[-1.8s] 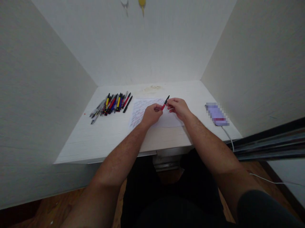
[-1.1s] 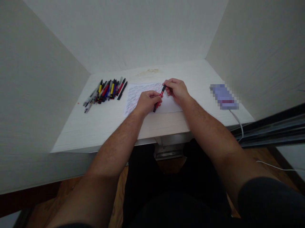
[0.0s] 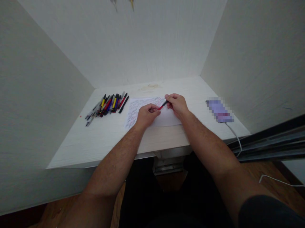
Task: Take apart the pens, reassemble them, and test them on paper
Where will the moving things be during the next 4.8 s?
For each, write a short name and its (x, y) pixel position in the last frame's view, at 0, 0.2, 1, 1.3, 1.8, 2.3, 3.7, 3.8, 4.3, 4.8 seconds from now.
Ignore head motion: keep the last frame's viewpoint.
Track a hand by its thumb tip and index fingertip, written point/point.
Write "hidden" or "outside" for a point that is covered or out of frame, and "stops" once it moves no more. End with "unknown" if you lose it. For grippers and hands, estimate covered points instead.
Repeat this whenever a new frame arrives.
red pen barrel: (159, 110) (158, 109) (157, 108) (156, 110) (156, 115) stops
black pen grip tip: (165, 103) (164, 103) (164, 101) (164, 103) (165, 103) (165, 101) (169, 96) (168, 97) (166, 97) (175, 93)
right hand: (164, 94)/(168, 99) (164, 94)/(168, 99) (165, 95)/(165, 96) (163, 97)/(167, 101) (164, 99)/(164, 99) (162, 98)/(167, 101) (162, 99)/(167, 99) (161, 101)/(166, 100) (160, 103)/(165, 100) (171, 98)/(175, 95)

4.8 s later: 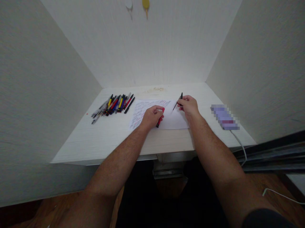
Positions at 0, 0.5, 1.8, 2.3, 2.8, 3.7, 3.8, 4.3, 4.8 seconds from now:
red pen barrel: (161, 117) (160, 119) hidden hidden (153, 113) stops
black pen grip tip: (181, 97) (173, 106) (178, 100) (175, 108) (169, 111) stops
thin ink refill: (175, 106) (172, 115) (172, 111) (165, 117) stops
left hand: (162, 114)/(164, 110) (164, 116)/(164, 117) (171, 119)/(171, 118) (160, 110)/(161, 111) (147, 112)/(147, 112) (148, 107)/(149, 105) stops
right hand: (177, 102)/(181, 100) (173, 112)/(174, 109) (175, 107)/(176, 104) (175, 115)/(175, 114) (178, 106)/(180, 108) (179, 106)/(182, 105) (180, 107)/(182, 107) (179, 105)/(183, 107) (177, 104)/(178, 104)

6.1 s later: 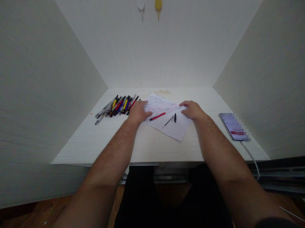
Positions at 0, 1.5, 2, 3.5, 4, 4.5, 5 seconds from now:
red pen barrel: (158, 117) (159, 114) (159, 114) (164, 113) (164, 113) (159, 109) (158, 111)
left hand: (152, 113)/(147, 102) (157, 116)/(159, 116) (157, 115)/(159, 116) (164, 114)/(164, 115) (164, 114)/(165, 115) (160, 110)/(158, 110) (160, 111)/(159, 111)
right hand: (182, 112)/(180, 106) (173, 114)/(173, 115) (173, 114)/(173, 115) (169, 107)/(169, 104) (169, 108)/(168, 105) (170, 118)/(167, 119) (166, 119)/(166, 120)

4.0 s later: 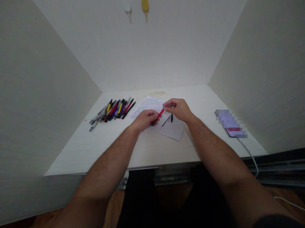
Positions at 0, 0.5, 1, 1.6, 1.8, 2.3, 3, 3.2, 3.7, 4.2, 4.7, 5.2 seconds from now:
thin ink refill: (166, 121) (166, 121) (162, 123) (170, 101) (169, 103) (166, 98) (165, 103) (166, 106) (165, 107) (162, 102) stops
left hand: (159, 116)/(161, 117) (156, 112)/(154, 112) (156, 113)/(154, 114) (158, 113)/(159, 114) (158, 113)/(159, 114) (158, 114)/(158, 114) (159, 115)/(158, 115) (159, 116)/(161, 116) (159, 117)/(162, 116) (157, 114)/(160, 113) stops
right hand: (164, 109)/(164, 106) (166, 119)/(163, 120) (163, 121)/(162, 122) (173, 101)/(171, 99) (172, 102)/(170, 101) (172, 99)/(170, 95) (168, 101)/(168, 101) (166, 102)/(168, 103) (166, 104)/(168, 105) (168, 112)/(169, 112) (169, 120)/(170, 117) (163, 118)/(168, 117)

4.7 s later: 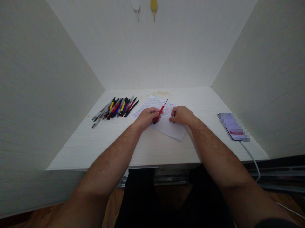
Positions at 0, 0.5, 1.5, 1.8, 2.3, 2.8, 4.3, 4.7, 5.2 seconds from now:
black pen grip tip: (175, 118) (175, 118) (175, 118) (175, 118) (175, 118) (175, 118) (176, 118) (177, 109) (180, 99)
thin ink refill: (166, 103) (166, 103) (168, 105) stops
small metal spring: hidden hidden (177, 100) (177, 101) (174, 103) (171, 106) stops
right hand: (171, 120)/(173, 117) (166, 118)/(170, 117) (177, 100)/(176, 98) (178, 98)/(179, 98) (173, 101)/(174, 101) (171, 104)/(172, 105) (171, 118)/(176, 115) (177, 105)/(177, 103) (182, 96)/(183, 93)

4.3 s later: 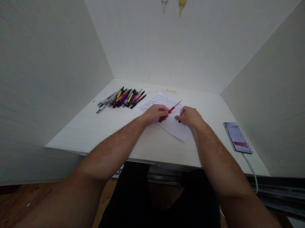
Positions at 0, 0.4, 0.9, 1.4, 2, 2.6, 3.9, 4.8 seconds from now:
black pen grip tip: (181, 118) (184, 110) (189, 100) (188, 100) (186, 101) (179, 105) stops
right hand: (176, 117)/(181, 115) (184, 106)/(185, 103) (192, 97)/(194, 95) (192, 97)/(194, 94) (190, 98)/(192, 95) (183, 103)/(183, 100) (179, 103)/(184, 106) (178, 102)/(183, 107)

